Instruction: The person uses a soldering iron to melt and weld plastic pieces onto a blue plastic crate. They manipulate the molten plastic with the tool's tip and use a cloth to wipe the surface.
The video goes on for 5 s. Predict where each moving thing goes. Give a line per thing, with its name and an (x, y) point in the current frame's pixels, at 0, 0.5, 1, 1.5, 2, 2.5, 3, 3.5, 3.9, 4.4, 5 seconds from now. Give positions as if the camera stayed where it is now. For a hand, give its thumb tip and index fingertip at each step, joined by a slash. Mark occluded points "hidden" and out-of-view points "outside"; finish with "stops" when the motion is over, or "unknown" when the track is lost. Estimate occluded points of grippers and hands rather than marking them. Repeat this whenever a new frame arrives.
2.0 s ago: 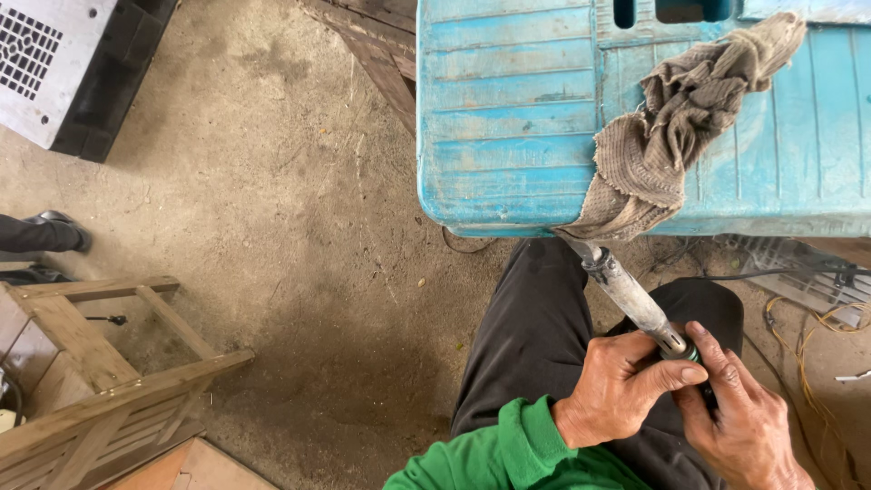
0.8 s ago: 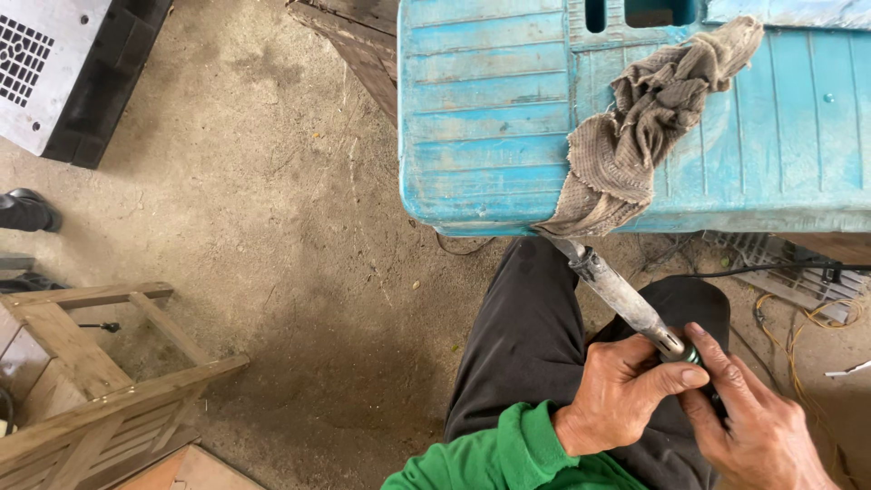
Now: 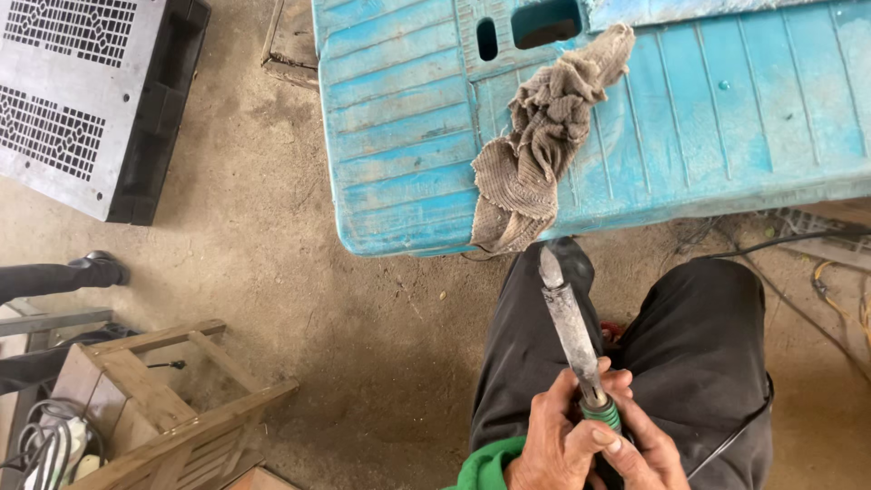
soldering iron with green handle: (582, 361) (561, 356) (573, 351) (603, 338) (604, 351) (620, 329) (628, 344) (587, 371) (592, 370) (593, 366) (587, 373)
left hand: (604, 425)/(610, 372) (589, 410)/(593, 377) (605, 398)/(613, 370) (645, 382)/(657, 352) (665, 395)/(661, 366) (688, 371)/(695, 345) (694, 399)/(692, 368) (644, 436)/(642, 403) (650, 433)/(645, 402) (655, 431)/(652, 400) (660, 455)/(650, 420)
right hand: (616, 432)/(606, 394) (586, 426)/(569, 390) (617, 429)/(602, 396) (654, 410)/(642, 388) (668, 419)/(646, 404) (682, 421)/(667, 385) outside/(662, 416) (630, 435)/(607, 421) (634, 436)/(606, 412) (638, 432)/(618, 415) (633, 442)/(587, 418)

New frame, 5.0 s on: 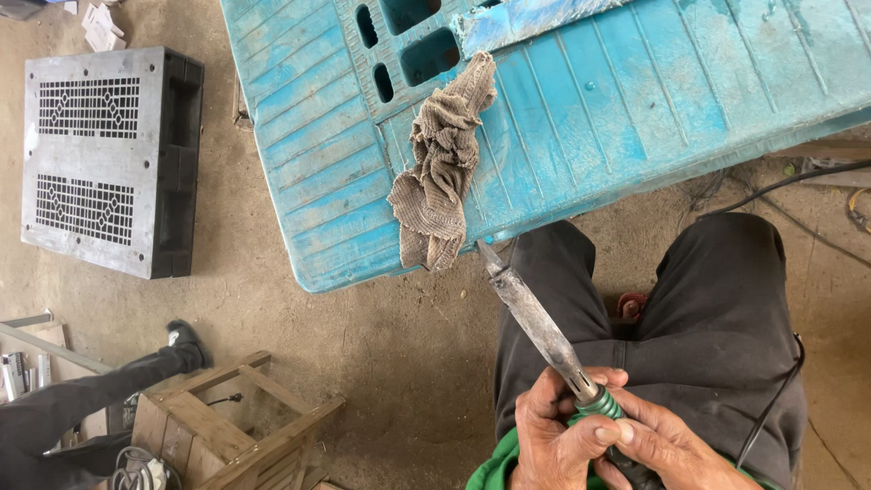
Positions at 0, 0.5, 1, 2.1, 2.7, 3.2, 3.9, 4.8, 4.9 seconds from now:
soldering iron with green handle: (563, 359) (561, 368) (553, 370) (641, 285) (647, 239) (642, 252) (620, 286) (645, 272) (656, 281)
left hand: (618, 433)/(608, 400) (617, 431)/(603, 392) (599, 434)/(591, 392) (680, 328)/(701, 321) (685, 272)/(698, 272) (683, 288)/(697, 285) (647, 332)/(660, 316) (671, 316)/(680, 307) (678, 328)/(687, 318)
right hand: (623, 419)/(584, 400) (628, 422)/(578, 405) (609, 428)/(563, 410) (720, 333)/(696, 259) (754, 256)/(715, 224) (744, 272)/(713, 226) (692, 335)/(681, 269) (720, 306)/(713, 252) (720, 318)/(716, 259)

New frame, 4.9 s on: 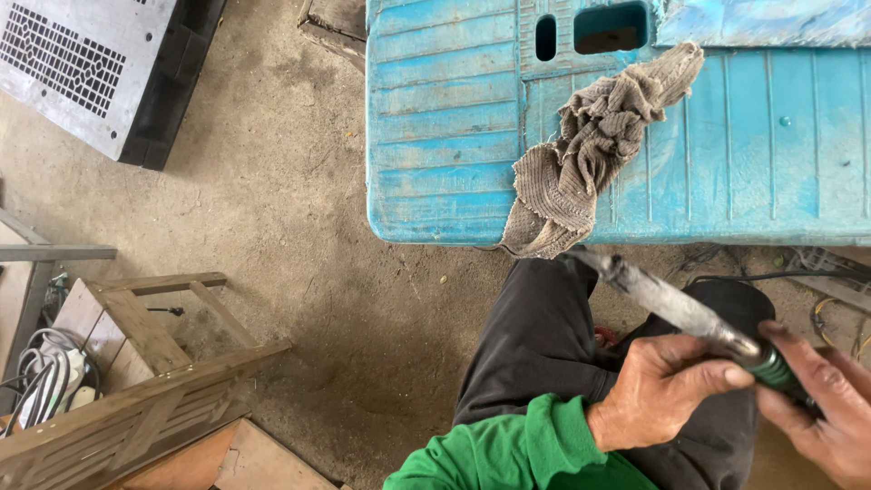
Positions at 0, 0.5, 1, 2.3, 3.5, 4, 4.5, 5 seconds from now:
soldering iron with green handle: (708, 325) (639, 323) (652, 326) (551, 307) (572, 320) (566, 314) stops
left hand: (735, 376)/(739, 369) (658, 366)/(672, 357) (663, 376)/(676, 366) (545, 355)/(553, 336) (557, 366)/(561, 341) (557, 358)/(562, 338) (557, 351)/(565, 335) (566, 354)/(574, 334)
right hand: (752, 378)/(772, 321) (680, 386)/(695, 322) (690, 393)/(717, 331) (547, 358)/(563, 318) (567, 372)/(588, 336) (566, 366)/(583, 327) (562, 358)/(576, 321) (564, 360)/(582, 319)

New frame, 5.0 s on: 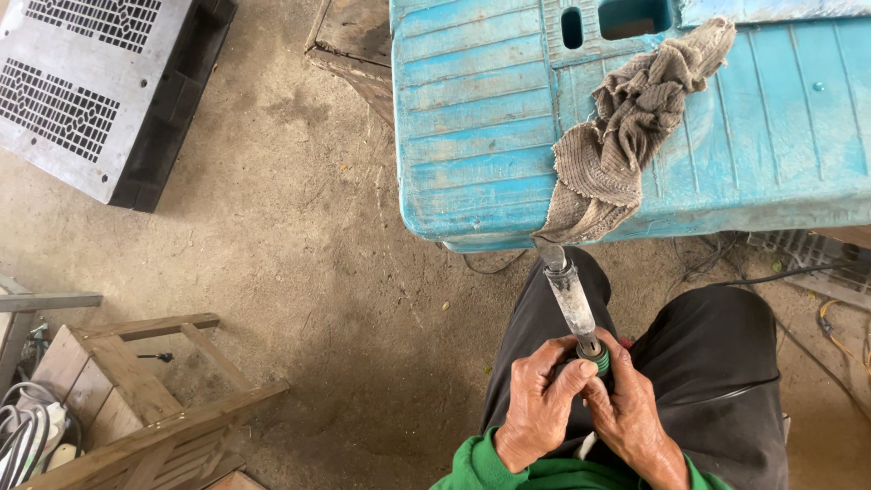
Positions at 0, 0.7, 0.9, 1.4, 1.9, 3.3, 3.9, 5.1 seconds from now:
soldering iron with green handle: (580, 321) (578, 323) (587, 320) (594, 327) (601, 334) (590, 327) (593, 325) (662, 319)
left hand: (590, 361)/(593, 343) (593, 363)/(599, 344) (596, 359)/(602, 342) (595, 364)/(600, 347) (602, 375)/(605, 360) (591, 363)/(597, 352) (591, 357)/(596, 343) (689, 363)/(702, 355)
right hand: (582, 372)/(595, 330) (592, 372)/(609, 329) (594, 370)/(614, 325) (591, 376)/(616, 336) (600, 385)/(617, 347) (587, 378)/(610, 340) (585, 371)/(610, 334) (708, 387)/(724, 315)

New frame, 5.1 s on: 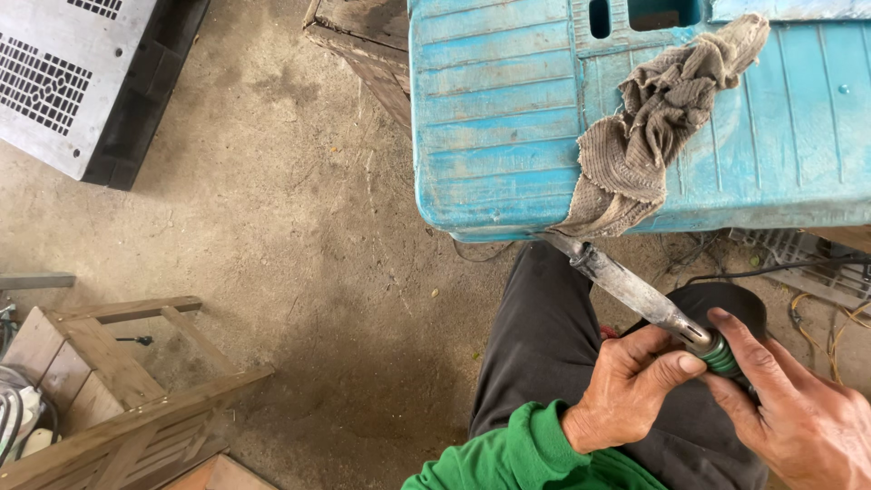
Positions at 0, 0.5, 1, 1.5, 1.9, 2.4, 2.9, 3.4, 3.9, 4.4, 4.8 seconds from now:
soldering iron with green handle: (664, 313) (689, 342) (606, 372) (617, 359) (621, 366) (604, 364) (622, 366) (628, 364) (631, 368) (661, 357) (698, 337)
gray-brown knitted cloth: (653, 129) (653, 129) (653, 129) (653, 129) (653, 129) (690, 119) (627, 284) (543, 263) (523, 251) (528, 254) (510, 270)
left hand: (692, 359)/(705, 350) (700, 392)/(694, 381) (631, 426)/(631, 399) (661, 420)/(643, 374) (671, 301)/(701, 256) (776, 174)/(801, 72) (638, 289)/(743, 247) (549, 273)/(578, 269) (539, 271)/(564, 256) (561, 283)/(579, 268) (536, 291)/(540, 281)
right hand: (706, 379)/(725, 309) (703, 416)/(709, 370) (636, 438)/(593, 418) (650, 421)/(622, 402) (688, 424)/(624, 417) (662, 433)/(605, 419) (653, 427)/(615, 403) (651, 433)/(620, 406) (646, 439)/(625, 406) (689, 441)/(711, 383) (728, 425)/(772, 366)

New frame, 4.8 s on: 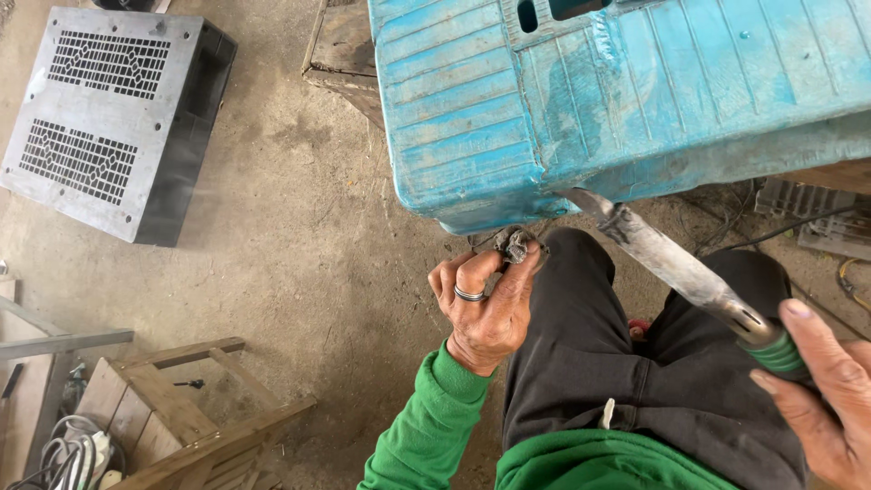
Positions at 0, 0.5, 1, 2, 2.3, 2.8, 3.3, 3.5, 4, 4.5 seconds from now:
soldering iron with green handle: (713, 294) (719, 288) (724, 289) (715, 339) (689, 318) (697, 308) (685, 312) (703, 309) (716, 304) (779, 292)
gray-brown knitted cloth: (512, 245) (511, 223) (508, 220) (554, 219) (520, 227) (523, 231) (514, 234) (520, 229) (537, 228) (541, 229)
left hand: (536, 258)/(534, 244) (525, 241)/(525, 221) (527, 242)/(524, 220) (578, 228)/(585, 210) (546, 239)/(539, 223) (548, 236)/(537, 214) (537, 228)/(536, 210) (538, 227)/(539, 211) (546, 228)/(556, 208) (571, 214)/(568, 195)
right hand: (758, 379)/(791, 310) (781, 379)/(806, 306) (789, 385)/(819, 304) (747, 414)/(762, 358) (741, 395)/(746, 333) (748, 376)/(774, 310) (738, 384)/(758, 317) (749, 381)/(773, 312) (765, 368)/(795, 304) (778, 364)/(805, 299)

